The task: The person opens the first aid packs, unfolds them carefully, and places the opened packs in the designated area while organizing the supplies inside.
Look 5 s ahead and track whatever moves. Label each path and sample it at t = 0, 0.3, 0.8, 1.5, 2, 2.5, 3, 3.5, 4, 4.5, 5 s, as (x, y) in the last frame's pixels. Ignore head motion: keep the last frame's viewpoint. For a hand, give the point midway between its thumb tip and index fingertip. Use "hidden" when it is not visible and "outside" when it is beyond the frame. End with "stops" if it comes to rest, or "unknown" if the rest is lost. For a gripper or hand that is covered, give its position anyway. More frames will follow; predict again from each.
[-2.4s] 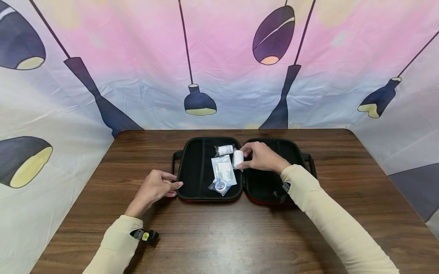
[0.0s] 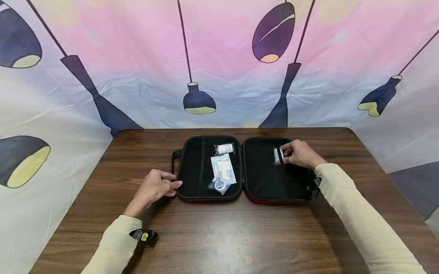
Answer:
tape roll in clear wrapper: (219, 183) (219, 183) (219, 183) (219, 183) (219, 183) (219, 183) (219, 183) (222, 178) (234, 163) (268, 154) (289, 156)
right hand: (277, 154) (278, 155) (277, 155) (274, 156) (247, 169) (226, 179) (223, 183) (226, 178) (240, 164) (271, 154) (295, 155)

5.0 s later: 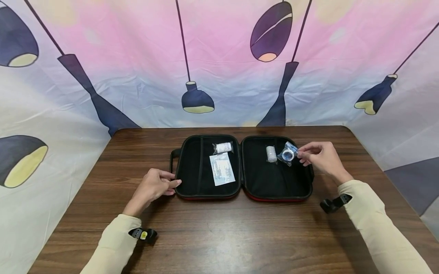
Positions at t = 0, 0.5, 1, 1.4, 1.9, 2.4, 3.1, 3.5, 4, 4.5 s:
tape roll in clear wrapper: (287, 155) (292, 160) (287, 163) (283, 165) (277, 166) (271, 169) stops
right hand: (293, 153) (299, 160) (294, 164) (290, 166) (285, 167) (285, 164) (260, 150) (236, 145) (222, 144) (219, 146)

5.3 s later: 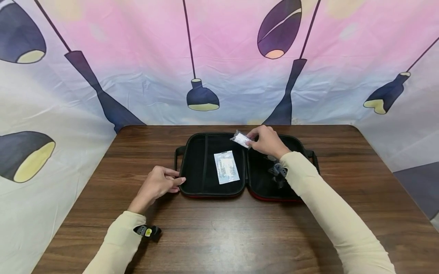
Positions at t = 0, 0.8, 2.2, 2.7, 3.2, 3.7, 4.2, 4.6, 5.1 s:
labeled white bandage roll: (242, 140) (286, 154) (293, 163) (290, 163) (288, 163) (280, 163) stops
right hand: (241, 141) (285, 156) (290, 164) (287, 164) (285, 163) (285, 162) (292, 158) (303, 160) (305, 168)

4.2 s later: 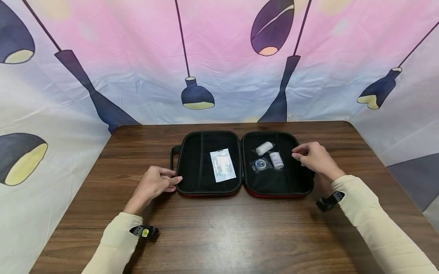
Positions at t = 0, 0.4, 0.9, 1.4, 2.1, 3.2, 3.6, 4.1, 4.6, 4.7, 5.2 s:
large pale blue dressing packet: (222, 165) (222, 165) (222, 165) (222, 165) (222, 165) (221, 162) (207, 153) (191, 149) stops
left hand: (172, 176) (173, 177) (170, 176) (183, 168) (205, 168) (206, 161) (192, 152) (175, 147) stops
right hand: (288, 154) (299, 157) (300, 165) stops

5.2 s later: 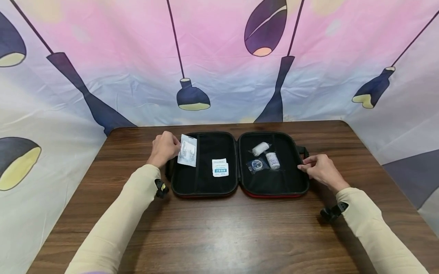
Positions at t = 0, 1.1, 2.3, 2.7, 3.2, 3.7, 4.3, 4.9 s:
large pale blue dressing packet: (187, 151) (205, 153) stops
wipe sachet with blue label: (220, 170) (220, 170) (220, 170) (221, 170) (222, 171) (222, 171) (222, 171) (198, 165)
left hand: (170, 149) (185, 151) (208, 166) (209, 168) (208, 166) (209, 168) (208, 169) (186, 158)

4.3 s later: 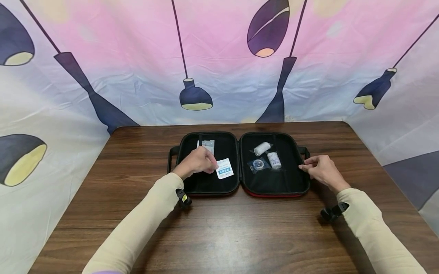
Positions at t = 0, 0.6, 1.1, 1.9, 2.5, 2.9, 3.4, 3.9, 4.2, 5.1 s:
wipe sachet with blue label: (224, 170) (200, 164) (188, 166) (200, 169) (204, 169) stops
small white wipe sachet: (223, 162) (223, 162) (223, 162) (223, 162) (223, 162) (223, 162) (223, 162) (223, 162) (225, 166) (197, 165)
left hand: (210, 168) (188, 157) (176, 159) (188, 164) (191, 165) (189, 162) (203, 162) (210, 164) (212, 164) (184, 160)

